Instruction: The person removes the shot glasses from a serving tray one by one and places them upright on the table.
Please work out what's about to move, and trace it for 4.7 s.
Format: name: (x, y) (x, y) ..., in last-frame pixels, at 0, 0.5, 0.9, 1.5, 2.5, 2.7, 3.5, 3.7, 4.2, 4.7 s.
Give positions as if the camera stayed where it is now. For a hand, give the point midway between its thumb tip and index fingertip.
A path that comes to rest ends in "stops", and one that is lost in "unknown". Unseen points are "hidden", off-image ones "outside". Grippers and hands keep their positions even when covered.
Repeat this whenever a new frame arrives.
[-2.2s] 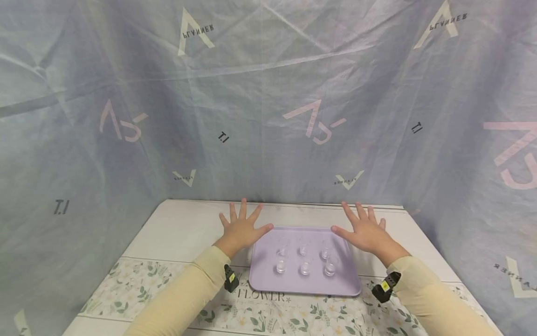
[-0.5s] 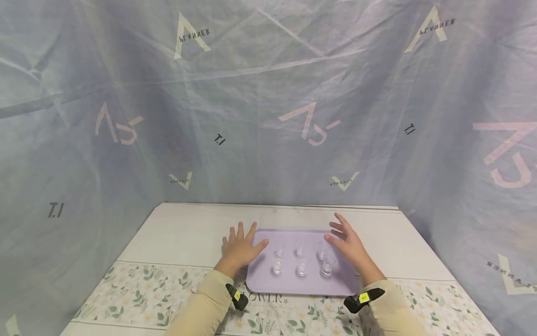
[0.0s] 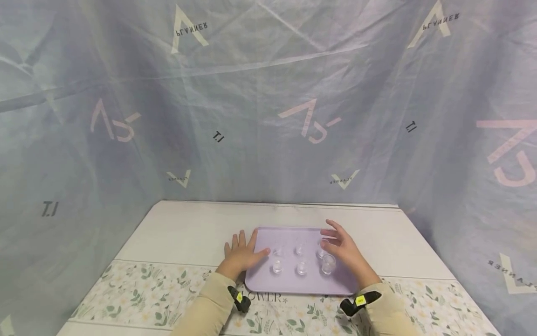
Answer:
clear shot glass: (321, 250) (321, 250) (322, 250) (322, 249) (334, 247) (339, 246) (352, 244) stops
right hand: (325, 232) (324, 235) (324, 236) (323, 239) (336, 233) (340, 232) (354, 230) (355, 230) (357, 233) (357, 235)

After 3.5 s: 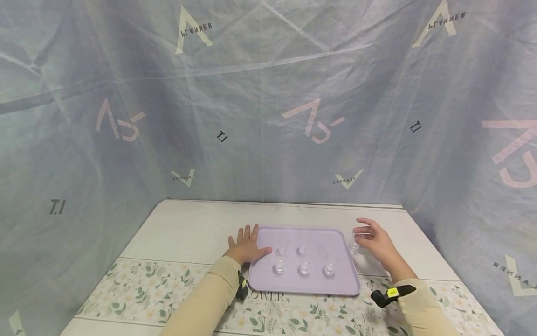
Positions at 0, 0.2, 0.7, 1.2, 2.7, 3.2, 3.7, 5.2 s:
right hand: (357, 230) (358, 231) (360, 233) (360, 235) (353, 223) (346, 230) (341, 239) (333, 256)

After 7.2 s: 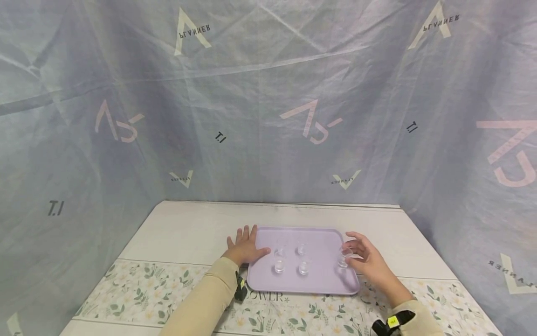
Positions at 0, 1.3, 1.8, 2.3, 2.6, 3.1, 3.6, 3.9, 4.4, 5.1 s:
clear shot glass: (344, 259) (369, 256) (373, 250) stops
right hand: (346, 247) (371, 245) (377, 238) (379, 234) (379, 234) (379, 238) (378, 238) (377, 229) (354, 218) (322, 221)

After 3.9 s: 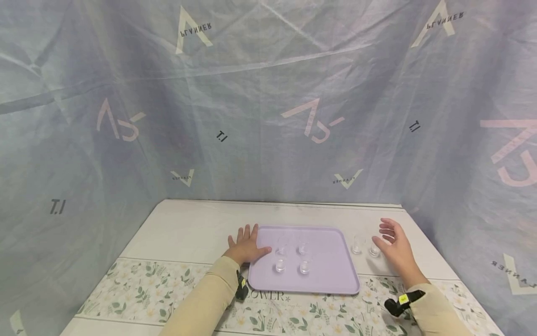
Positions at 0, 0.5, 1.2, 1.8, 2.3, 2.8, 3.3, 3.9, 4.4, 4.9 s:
clear shot glass: (302, 247) (302, 247) (302, 247) (302, 247) (302, 247) (303, 246) (305, 245) (318, 246) (329, 249) (340, 249)
right hand: (379, 229) (356, 217) (323, 220) (312, 227) (305, 234) (305, 235) (307, 232) (320, 232) (331, 234) (342, 236)

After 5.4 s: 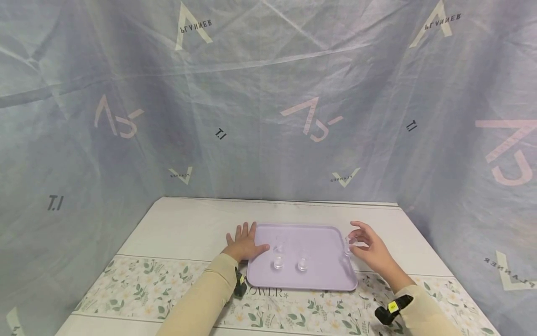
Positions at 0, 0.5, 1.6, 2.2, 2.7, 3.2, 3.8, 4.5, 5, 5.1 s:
clear shot glass: (349, 248) (356, 252) (360, 259) stops
right hand: (351, 237) (359, 240) (363, 248) (365, 246) (358, 236) (343, 232) (322, 239) (307, 249) stops

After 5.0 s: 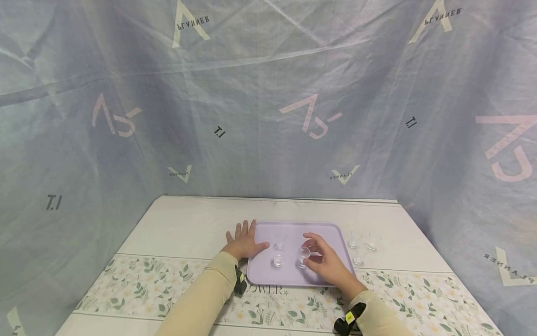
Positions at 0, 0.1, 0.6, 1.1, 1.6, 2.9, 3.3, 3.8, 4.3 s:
clear shot glass: (303, 258) (303, 258) (305, 256) (309, 251) (318, 249) (361, 242) (370, 243) (380, 243) (382, 247)
right hand: (304, 249) (304, 249) (307, 246) (310, 240) (319, 237) (362, 230) (370, 231) (382, 232) (385, 236)

